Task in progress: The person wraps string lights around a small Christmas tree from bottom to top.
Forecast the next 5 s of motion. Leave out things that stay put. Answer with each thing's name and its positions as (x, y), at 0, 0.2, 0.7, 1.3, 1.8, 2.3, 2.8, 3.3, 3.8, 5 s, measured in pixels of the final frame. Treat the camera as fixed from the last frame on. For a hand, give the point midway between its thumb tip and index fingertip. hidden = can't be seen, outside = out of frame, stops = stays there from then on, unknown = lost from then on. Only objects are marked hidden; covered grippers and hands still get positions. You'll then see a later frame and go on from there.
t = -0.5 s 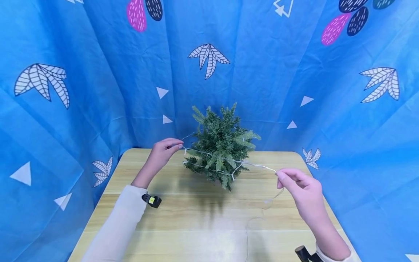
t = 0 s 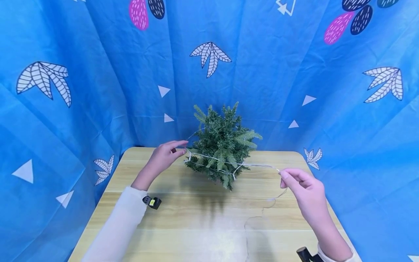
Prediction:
white string lights: (241, 164) (241, 165) (242, 167) (268, 174) (278, 172) (274, 161) (285, 155) (284, 152) (285, 144) (282, 145)
left hand: (184, 146) (181, 145) (220, 160) (265, 171) (272, 171) (270, 158) (275, 151) (281, 148) (278, 139) (277, 135)
right hand: (280, 175) (278, 175) (268, 173) (269, 177) (279, 176) (279, 178) (288, 165) (283, 158) (287, 161) (284, 152)

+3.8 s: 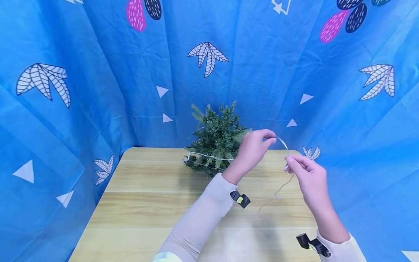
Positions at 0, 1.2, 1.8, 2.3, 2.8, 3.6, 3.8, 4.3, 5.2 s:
white string lights: (282, 141) (279, 142) (275, 131) (267, 126) (258, 119) (268, 119) (269, 120) (264, 112) (258, 120)
left hand: (275, 137) (274, 133) (272, 130) (262, 120) (259, 116) (267, 117) (267, 117) (260, 96) (257, 111)
right hand: (284, 158) (281, 150) (278, 137) (270, 139) (268, 130) (266, 121) (266, 121) (264, 125) (256, 120)

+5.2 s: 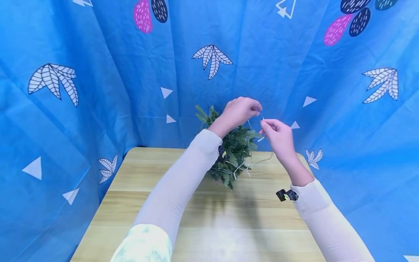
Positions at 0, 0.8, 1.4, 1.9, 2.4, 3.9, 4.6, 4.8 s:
white string lights: (261, 121) (258, 113) (249, 108) (241, 111) (238, 119) (212, 138) (203, 139) (202, 141)
left hand: (260, 112) (261, 87) (242, 84) (226, 85) (214, 85) (194, 101) (192, 101) (192, 104)
right hand: (259, 121) (261, 129) (257, 130) (253, 131) (245, 133) (214, 150) (206, 160) (207, 161)

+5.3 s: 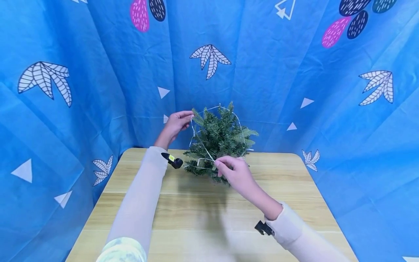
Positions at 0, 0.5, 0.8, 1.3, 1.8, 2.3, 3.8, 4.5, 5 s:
white string lights: (207, 150) (218, 144) (221, 144) (224, 143) (227, 139) (229, 132) stops
left hand: (191, 114) (193, 118) (191, 120) (206, 131) (220, 135) (219, 130) (224, 127) stops
right hand: (212, 163) (227, 154) (233, 152) (237, 142) (239, 136) (245, 132) (229, 102) (227, 118) (227, 126)

